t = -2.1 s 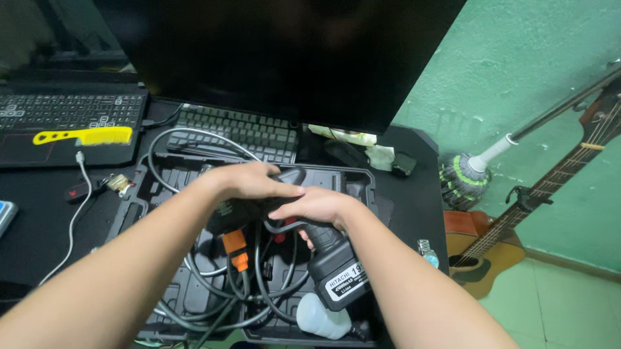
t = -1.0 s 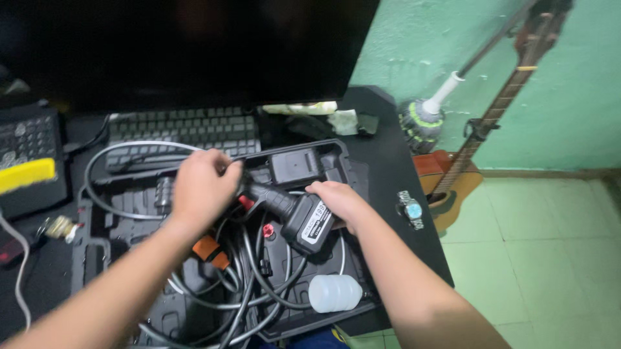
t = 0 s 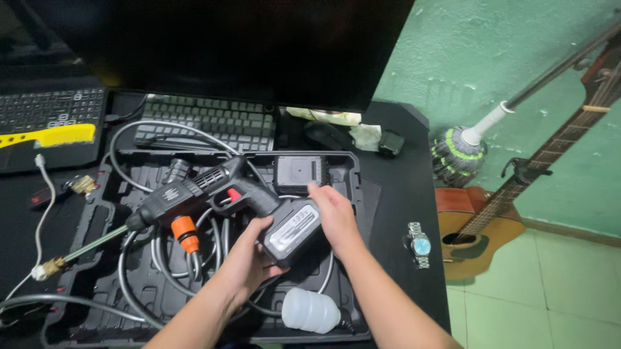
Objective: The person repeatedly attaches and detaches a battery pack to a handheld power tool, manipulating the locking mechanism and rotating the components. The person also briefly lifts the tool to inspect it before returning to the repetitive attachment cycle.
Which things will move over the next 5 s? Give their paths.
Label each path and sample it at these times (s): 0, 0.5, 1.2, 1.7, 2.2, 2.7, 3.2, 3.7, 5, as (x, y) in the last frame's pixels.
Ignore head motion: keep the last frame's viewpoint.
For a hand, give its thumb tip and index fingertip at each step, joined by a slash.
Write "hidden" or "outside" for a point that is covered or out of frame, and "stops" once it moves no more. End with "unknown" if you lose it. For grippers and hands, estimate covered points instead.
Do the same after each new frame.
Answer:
black cordless pressure washer gun: (197, 190) (187, 193) (192, 198) (193, 195) (192, 199) (184, 195) (180, 191) (174, 180) (187, 189)
black battery pack with white label: (293, 231) (283, 236) (290, 235) (292, 234) (297, 228) (321, 221) (308, 256) stops
black battery pack with white label: (299, 172) (299, 172) (299, 172) (299, 172) (299, 172) (299, 172) (299, 172) (296, 162) (311, 251)
left hand: (269, 216)/(287, 227) (273, 194)/(284, 206) (279, 199)/(291, 214) (281, 200)/(290, 223) (280, 197)/(290, 213) (272, 196)/(276, 211) (261, 190)/(270, 203) (248, 188)/(245, 204) (307, 245)/(307, 213)
right hand: (314, 188)/(308, 200) (318, 183)/(309, 200) (334, 181)/(310, 204) (327, 181)/(310, 202) (337, 176)/(318, 196) (344, 161)/(331, 184) (318, 180)/(321, 180) (303, 188)/(312, 136) (329, 256)/(323, 231)

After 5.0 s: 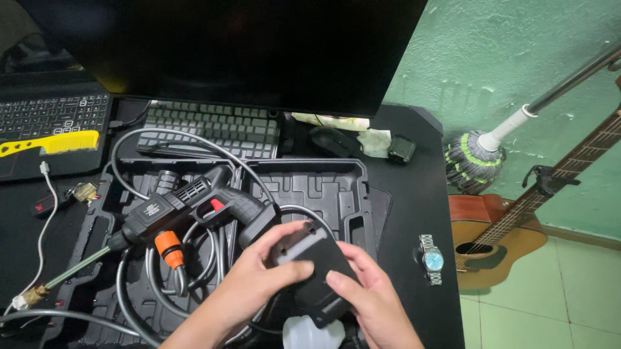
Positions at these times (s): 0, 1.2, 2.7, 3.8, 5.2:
black battery pack with white label: (312, 271) (308, 289) (318, 252) (323, 251) (321, 239)
left hand: (307, 267)/(309, 228) (289, 241)/(312, 247) (301, 220)/(309, 216) (323, 239)/(305, 208) (313, 242)/(296, 202)
right hand: (332, 277)/(327, 247) (319, 297)/(325, 238) (349, 234)/(313, 239) (362, 250)/(342, 228) (338, 272)/(343, 231)

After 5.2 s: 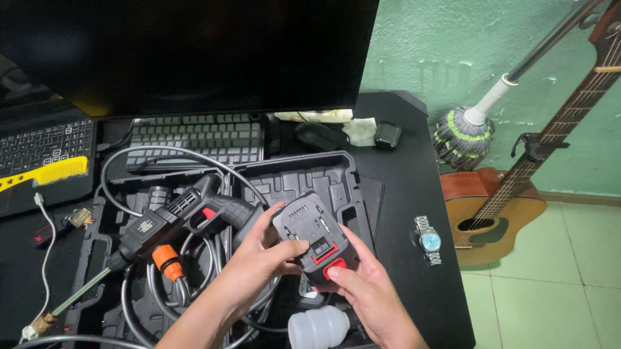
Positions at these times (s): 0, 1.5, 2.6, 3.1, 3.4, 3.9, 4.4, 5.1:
black cordless pressure washer gun: (170, 217) (170, 217) (170, 217) (166, 214) (164, 215) (162, 213) (163, 206) (172, 209)
black battery pack with white label: (312, 238) (308, 236) (308, 201) (314, 177) (284, 197) (277, 203) (276, 194) (293, 191)
left hand: (303, 242)/(286, 204) (315, 271)/(278, 195) (285, 203)/(297, 179) (231, 198)/(231, 208) (251, 203)/(265, 222) (249, 190)/(265, 201) (246, 185)/(263, 196) (252, 184)/(270, 198)
right hand: (333, 269)/(336, 228) (327, 281)/(337, 227) (355, 203)/(331, 194) (326, 168)/(308, 167) (290, 183)/(280, 188) (274, 197)/(289, 193) (284, 183)/(284, 187) (292, 177)/(321, 188)

